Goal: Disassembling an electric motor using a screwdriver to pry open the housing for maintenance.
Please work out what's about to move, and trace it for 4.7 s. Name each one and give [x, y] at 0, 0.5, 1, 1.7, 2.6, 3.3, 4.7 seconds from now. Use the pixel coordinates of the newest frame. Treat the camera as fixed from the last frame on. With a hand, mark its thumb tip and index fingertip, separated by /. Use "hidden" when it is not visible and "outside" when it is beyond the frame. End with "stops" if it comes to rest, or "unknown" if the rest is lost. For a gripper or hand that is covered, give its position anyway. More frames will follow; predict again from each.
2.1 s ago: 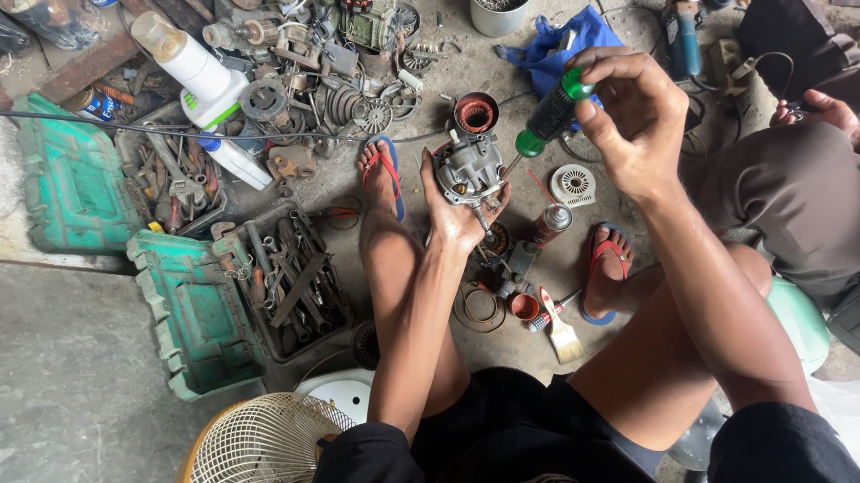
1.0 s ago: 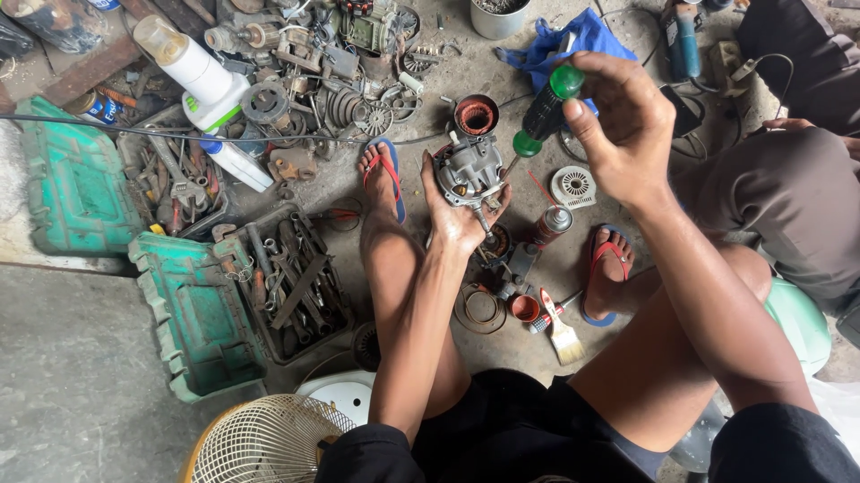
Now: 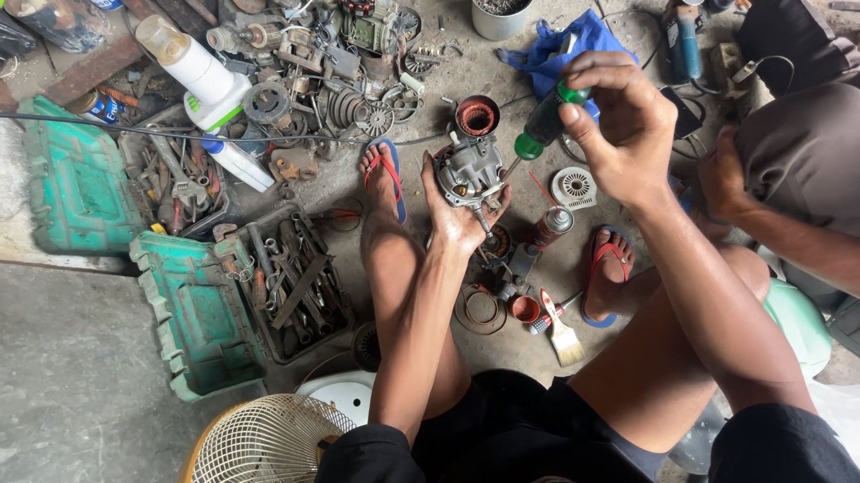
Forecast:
green and black screwdriver: [540, 130] [535, 132] [539, 131] [542, 140] [556, 126] [519, 167] [524, 171]
left hand: [426, 156]/[474, 150] [428, 156]/[474, 149] [428, 157]/[475, 150] [428, 156]/[475, 150] [425, 159]/[474, 150] [407, 158]/[466, 157] [409, 161]/[468, 156]
right hand: [560, 113]/[574, 88] [560, 114]/[574, 76] [560, 115]/[578, 90] [551, 127]/[587, 92] [579, 107]/[614, 57] [496, 189]/[503, 170] [500, 193]/[508, 176]

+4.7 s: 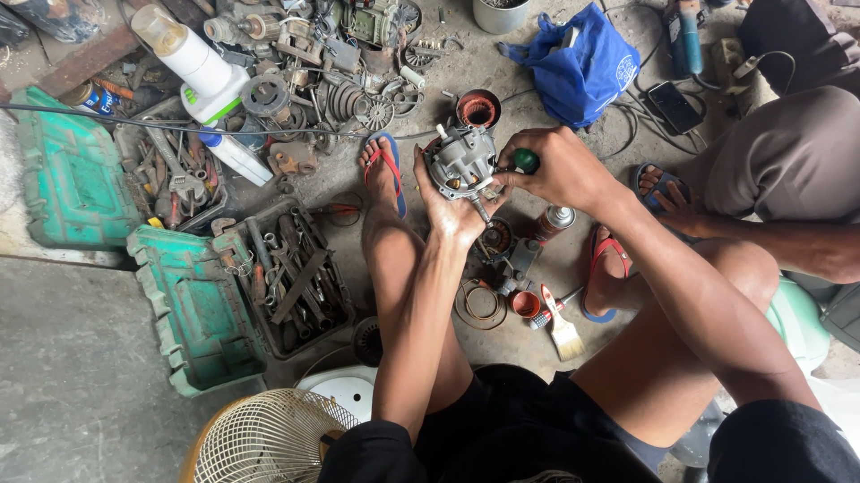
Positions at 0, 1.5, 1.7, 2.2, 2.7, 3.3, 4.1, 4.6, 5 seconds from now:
green and black screwdriver: [524, 161] [525, 166] [523, 169] [523, 171] [529, 168] [530, 166] [590, 257] [551, 286] [553, 297]
electric motor body with copper coils and shaft: [460, 169] [462, 170] [459, 169] [459, 170] [462, 169] [464, 168] [452, 167] [448, 186] [453, 180]
gray metal motor end cover with gearbox: [462, 154] [464, 156] [462, 154] [462, 156] [465, 155] [467, 154] [451, 159] [447, 183] [465, 178]
right hand: [501, 184]/[508, 166] [503, 178]/[505, 166] [505, 177]/[506, 165] [502, 178]/[502, 164] [503, 179]/[504, 163] [506, 170]/[505, 162] [545, 281]/[542, 275] [544, 296]/[553, 291] [549, 317]/[564, 319]

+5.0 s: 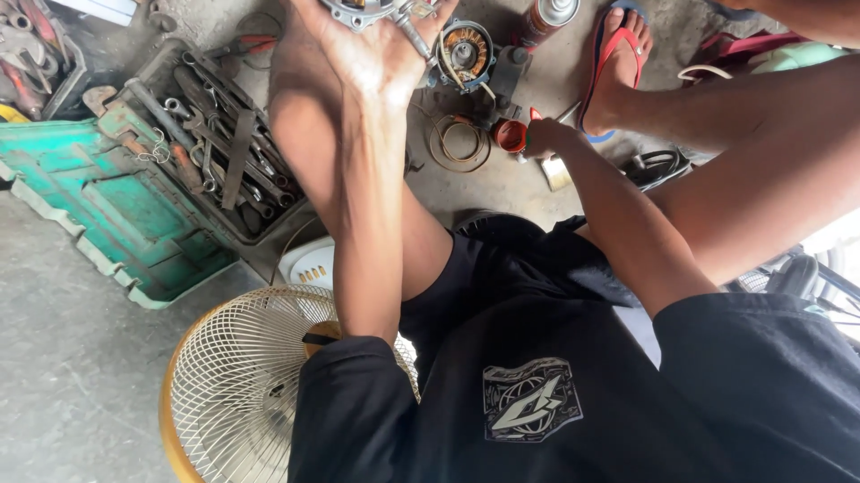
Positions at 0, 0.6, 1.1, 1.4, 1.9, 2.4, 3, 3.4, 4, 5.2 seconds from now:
green and black screwdriver: [532, 140] [471, 192] [483, 205] stops
electric motor body with copper coils and shaft: outside outside outside outside outside outside outside outside outside [390, 1]
right hand: [526, 162]/[543, 160] [475, 193]/[469, 185] outside [484, 52]/outside [513, 55]/outside [531, 66]/outside [558, 79]/outside [556, 85]/outside [552, 89]/outside [568, 89]/outside

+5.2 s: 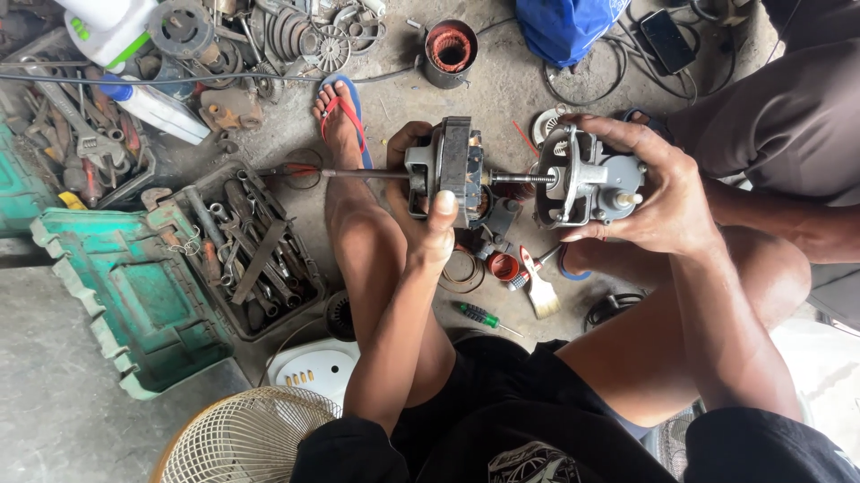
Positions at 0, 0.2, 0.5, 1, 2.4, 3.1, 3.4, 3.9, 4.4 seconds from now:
electric motor body with copper coils and shaft: [446, 172] [445, 167] [453, 163] [460, 173] [454, 167] [479, 177] [479, 174] [483, 179] [475, 169]
gray metal motor end cover with gearbox: [589, 180] [598, 176] [602, 178] [585, 153] [613, 129] [577, 144] [573, 145] [572, 148] [557, 138]
left hand: [449, 196]/[426, 129] [421, 179]/[434, 127] [390, 146]/[456, 118] [390, 143]/[482, 124] [393, 141]/[477, 115] [422, 144]/[476, 129] [422, 140]/[483, 126] [430, 140]/[504, 131] [421, 129]/[492, 121]
right hand: [573, 243]/[588, 126] [588, 241]/[602, 117] [636, 229]/[600, 110] [657, 140]/[576, 95] [679, 93]/[609, 89] [626, 94]/[576, 109] [612, 99]/[569, 111] [606, 102]/[564, 117] [598, 102]/[554, 111]

